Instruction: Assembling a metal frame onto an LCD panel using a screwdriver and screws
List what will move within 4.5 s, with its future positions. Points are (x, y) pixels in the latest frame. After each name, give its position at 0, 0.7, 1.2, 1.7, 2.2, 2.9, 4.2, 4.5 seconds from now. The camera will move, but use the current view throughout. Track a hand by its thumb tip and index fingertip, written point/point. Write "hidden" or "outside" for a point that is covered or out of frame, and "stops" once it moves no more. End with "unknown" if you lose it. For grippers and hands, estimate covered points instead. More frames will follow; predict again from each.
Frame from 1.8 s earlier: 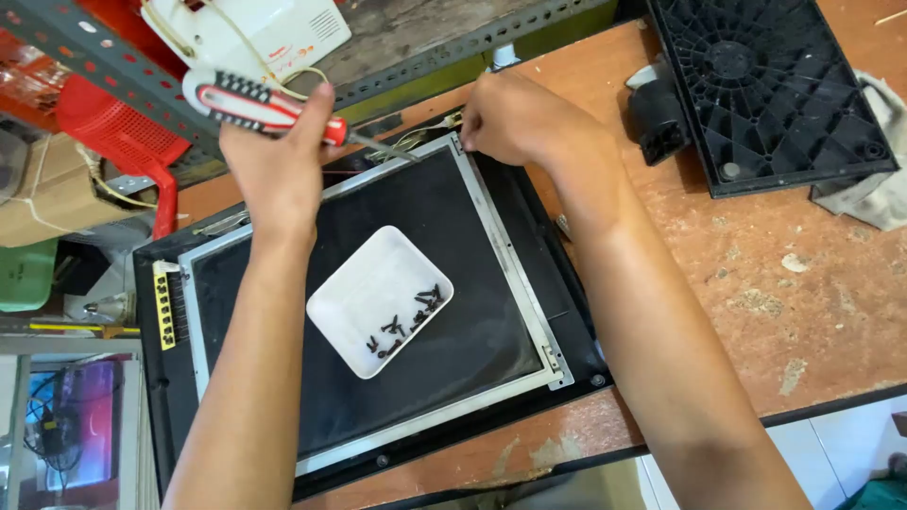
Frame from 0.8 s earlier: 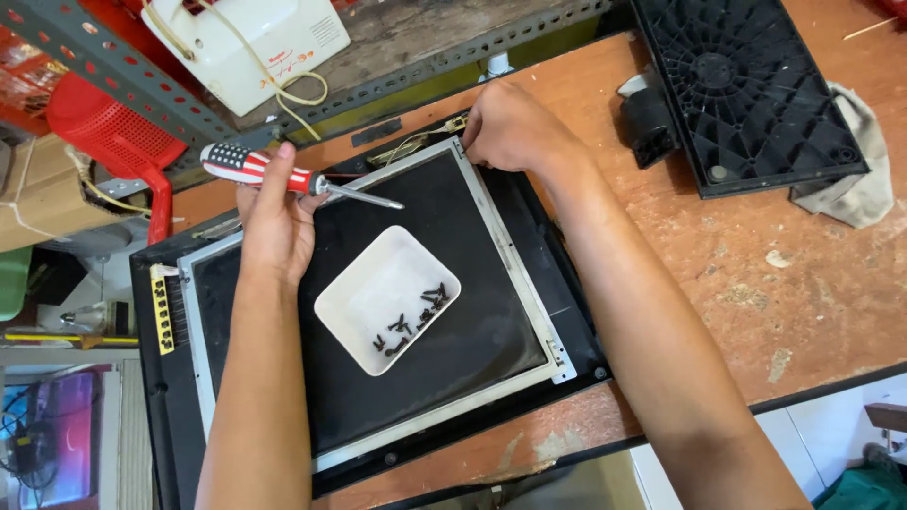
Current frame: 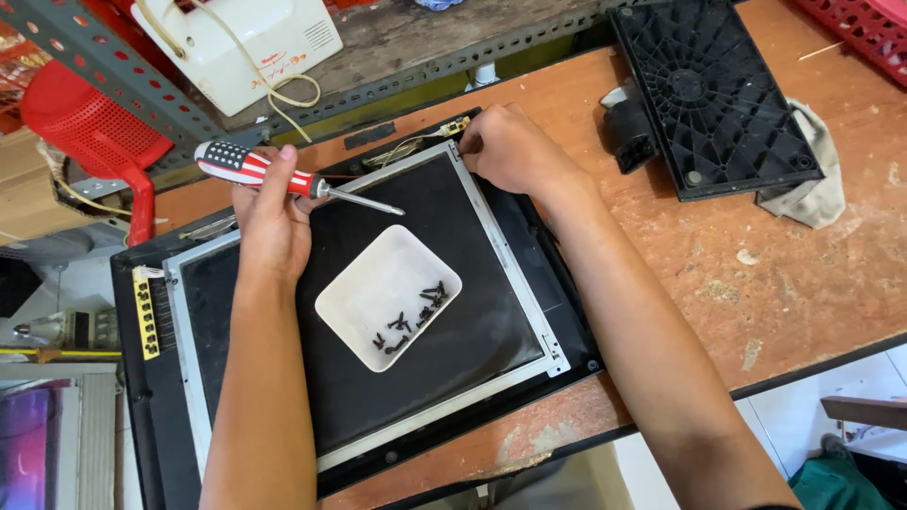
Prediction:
screwdriver with stars-and-stripes handle: (295, 181) (297, 183) (302, 180) (300, 181) (383, 180) (527, 330) (524, 399) (531, 401)
long perforated metal strip: (510, 259) (510, 259) (510, 259) (510, 259) (507, 259) (508, 261) (581, 247) (580, 249)
left hand: (286, 149)/(274, 153) (289, 154)/(276, 157) (300, 150)/(287, 158) (290, 147)/(279, 155) (422, 152)/(405, 148) (537, 348)/(550, 354) (538, 396)/(548, 402) (543, 388)/(556, 409)
right hand: (471, 159)/(462, 153) (467, 161)/(462, 150) (589, 154)/(584, 153) (497, 213)/(502, 207) (498, 226)/(507, 224) (483, 223)/(500, 226) (530, 196)/(560, 207) (530, 200)/(540, 219)

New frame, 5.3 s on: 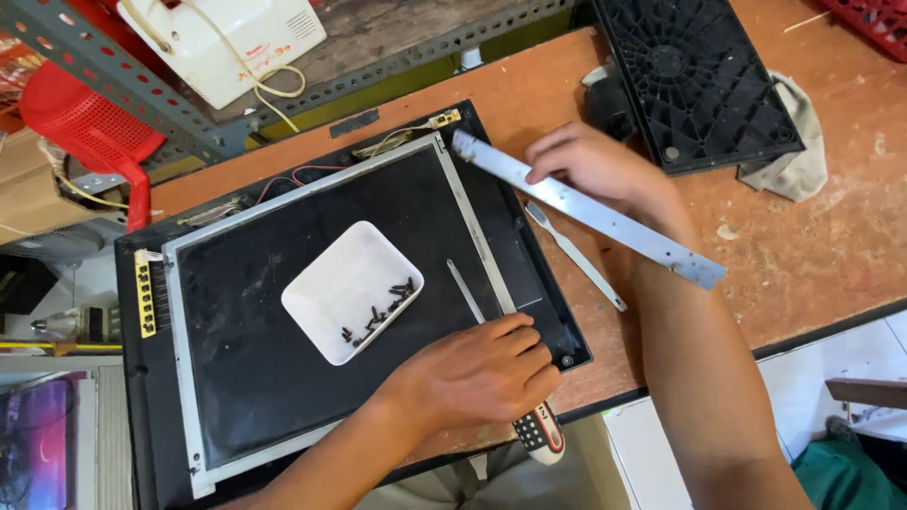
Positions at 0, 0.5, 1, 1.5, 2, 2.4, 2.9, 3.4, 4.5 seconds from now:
screwdriver with stars-and-stripes handle: (507, 371) (489, 406) (474, 351) (436, 257) (454, 211) (479, 298) (493, 365) (476, 363) (462, 358)
long perforated metal strip: (588, 211) (567, 198) (711, 251) (560, 318) (551, 289) (537, 228) (519, 218) (507, 227) (504, 220)
white plastic tray of screws: (351, 292) (351, 292) (351, 292) (351, 292) (351, 292) (351, 292) (351, 292) (351, 292) (338, 271)
left hand: (551, 357)/(521, 383) (522, 380)/(508, 386) (509, 324)/(479, 335) (489, 228)/(474, 244) (497, 193)/(491, 198) (503, 298)/(492, 284) (495, 370)/(517, 350) (504, 412)/(517, 362) (494, 362)/(512, 353)
right hand: (530, 175)/(552, 185) (564, 167)/(583, 177) (744, 253)/(768, 240) (577, 418)/(588, 371) (587, 377)/(575, 354) (564, 313)/(557, 269) (549, 306)/(535, 274) (533, 294)/(536, 275) (539, 292)/(516, 250)

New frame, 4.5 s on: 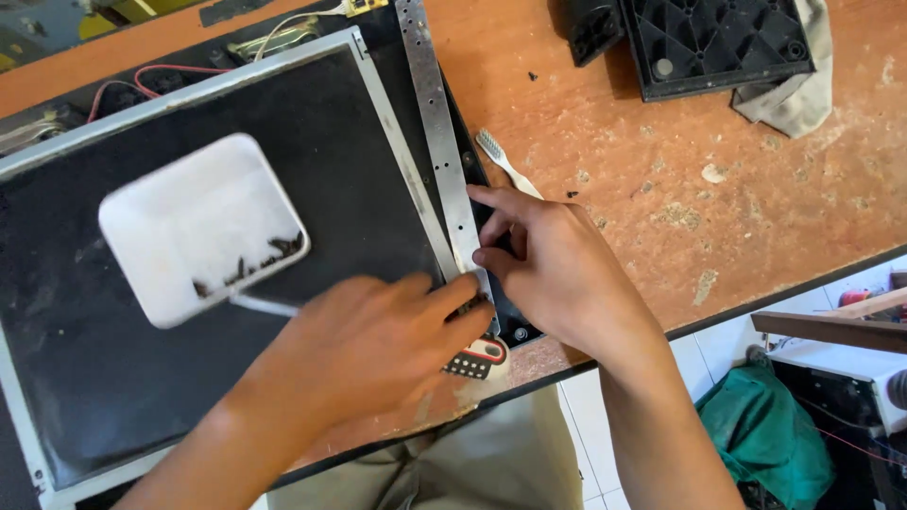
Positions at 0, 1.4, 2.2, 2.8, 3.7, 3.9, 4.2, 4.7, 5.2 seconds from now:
screwdriver with stars-and-stripes handle: (390, 340) (400, 347) (390, 351) (342, 394) (340, 396) (343, 399) (344, 401) (337, 405) (344, 397)
long perforated metal strip: (445, 159) (417, 175) (433, 196) (437, 202) (423, 193) stops
white plastic tray of screws: (203, 229) (199, 208) stops
left hand: (432, 342)/(454, 333) (459, 311)/(455, 333) (448, 318)/(468, 318) (429, 409)/(402, 338) (424, 417)/(394, 348) (415, 428)/(391, 357) (408, 405)/(388, 367) (416, 389)/(393, 376) (398, 373)/(388, 363)
right hand: (488, 255)/(461, 198) (497, 271)/(441, 212) (494, 252)/(485, 234) (503, 341)/(508, 318) (486, 330)/(484, 322) (488, 322)/(486, 315) (487, 337)/(483, 322) (488, 336)/(480, 310) (487, 334)/(481, 303)

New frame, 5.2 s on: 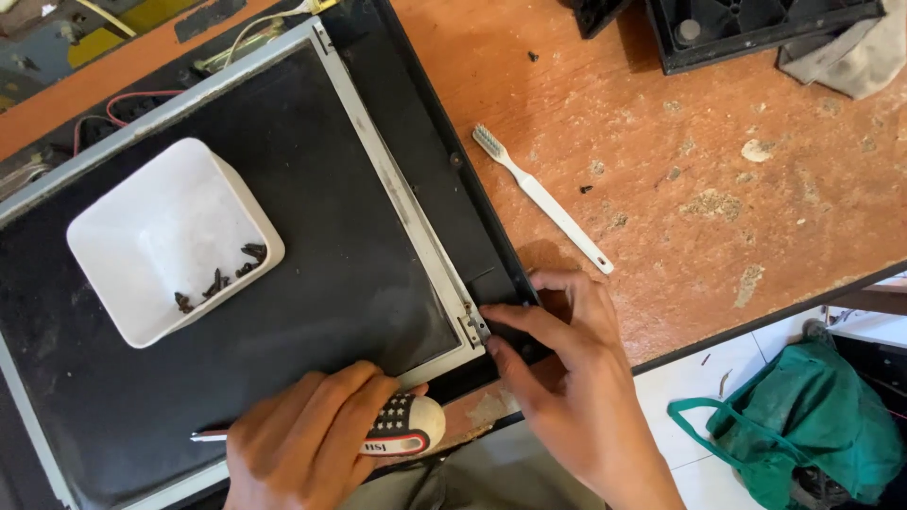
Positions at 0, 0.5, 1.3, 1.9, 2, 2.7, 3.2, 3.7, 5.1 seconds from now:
screwdriver with stars-and-stripes handle: (340, 428) (366, 410) (371, 418) stops
left hand: (397, 397)/(386, 387) (410, 365)/(428, 338) (444, 372)/(425, 346) (438, 372)/(423, 357) (438, 371)/(424, 358) (447, 369)/(424, 353) (427, 365)/(417, 345) (442, 378)/(424, 357) (438, 376)/(422, 361)

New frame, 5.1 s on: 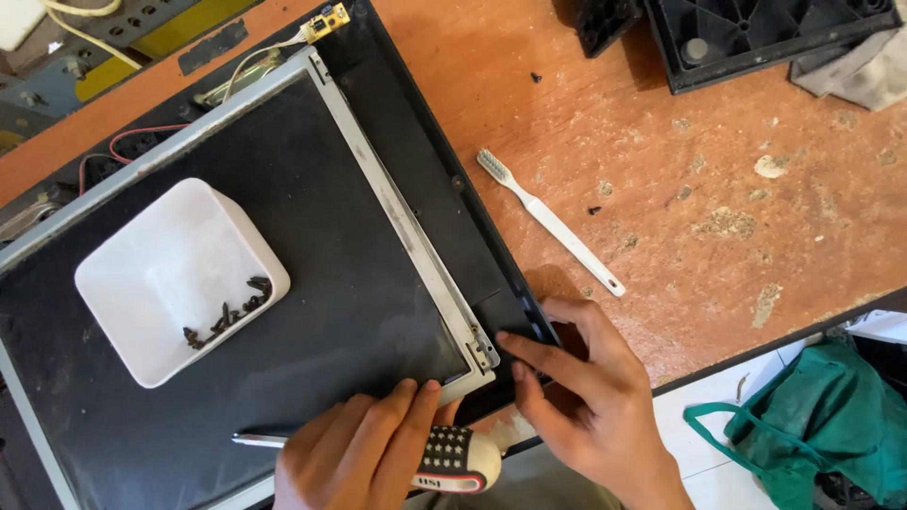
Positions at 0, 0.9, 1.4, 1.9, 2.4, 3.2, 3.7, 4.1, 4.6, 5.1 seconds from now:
screwdriver with stars-and-stripes handle: (383, 453) (781, 312) outside outside outside outside outside outside outside (784, 421)
small black screw: (594, 210) hidden hidden hidden (609, 398) outside outside outside (541, 484) (501, 382)
left hand: (452, 407)/(435, 392) (707, 352)/(735, 263) (529, 220)/(571, 222) (581, 208)/(570, 223) (593, 422)/(610, 399) outside outside outside outside (464, 376)/(473, 331)
right hand: (519, 362)/(503, 333) (784, 324)/(894, 310) outside outside outside unknown

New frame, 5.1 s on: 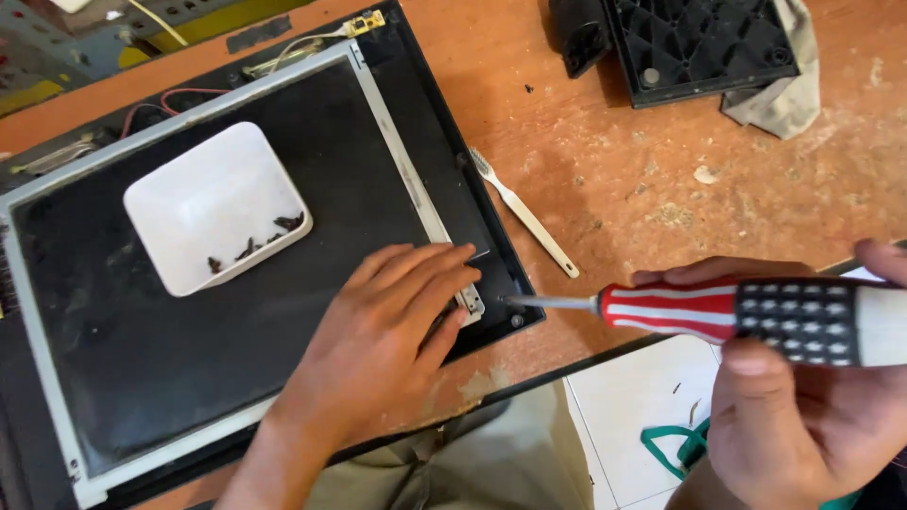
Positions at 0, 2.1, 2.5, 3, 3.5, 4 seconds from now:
screwdriver with stars-and-stripes handle: (701, 310) (480, 279) (478, 293) (494, 258) (493, 296) (516, 258)
left hand: (466, 312)/(476, 276) (459, 345)/(479, 308) (488, 325)/(496, 272) (468, 349)/(466, 325) (475, 318)/(473, 274) (480, 321)/(473, 270)
right hand: (748, 345)/(858, 247) (524, 507)/(576, 393) (475, 299)/(438, 262) (469, 317)/(447, 204) (543, 294)/(460, 257) (434, 307)/(476, 215)

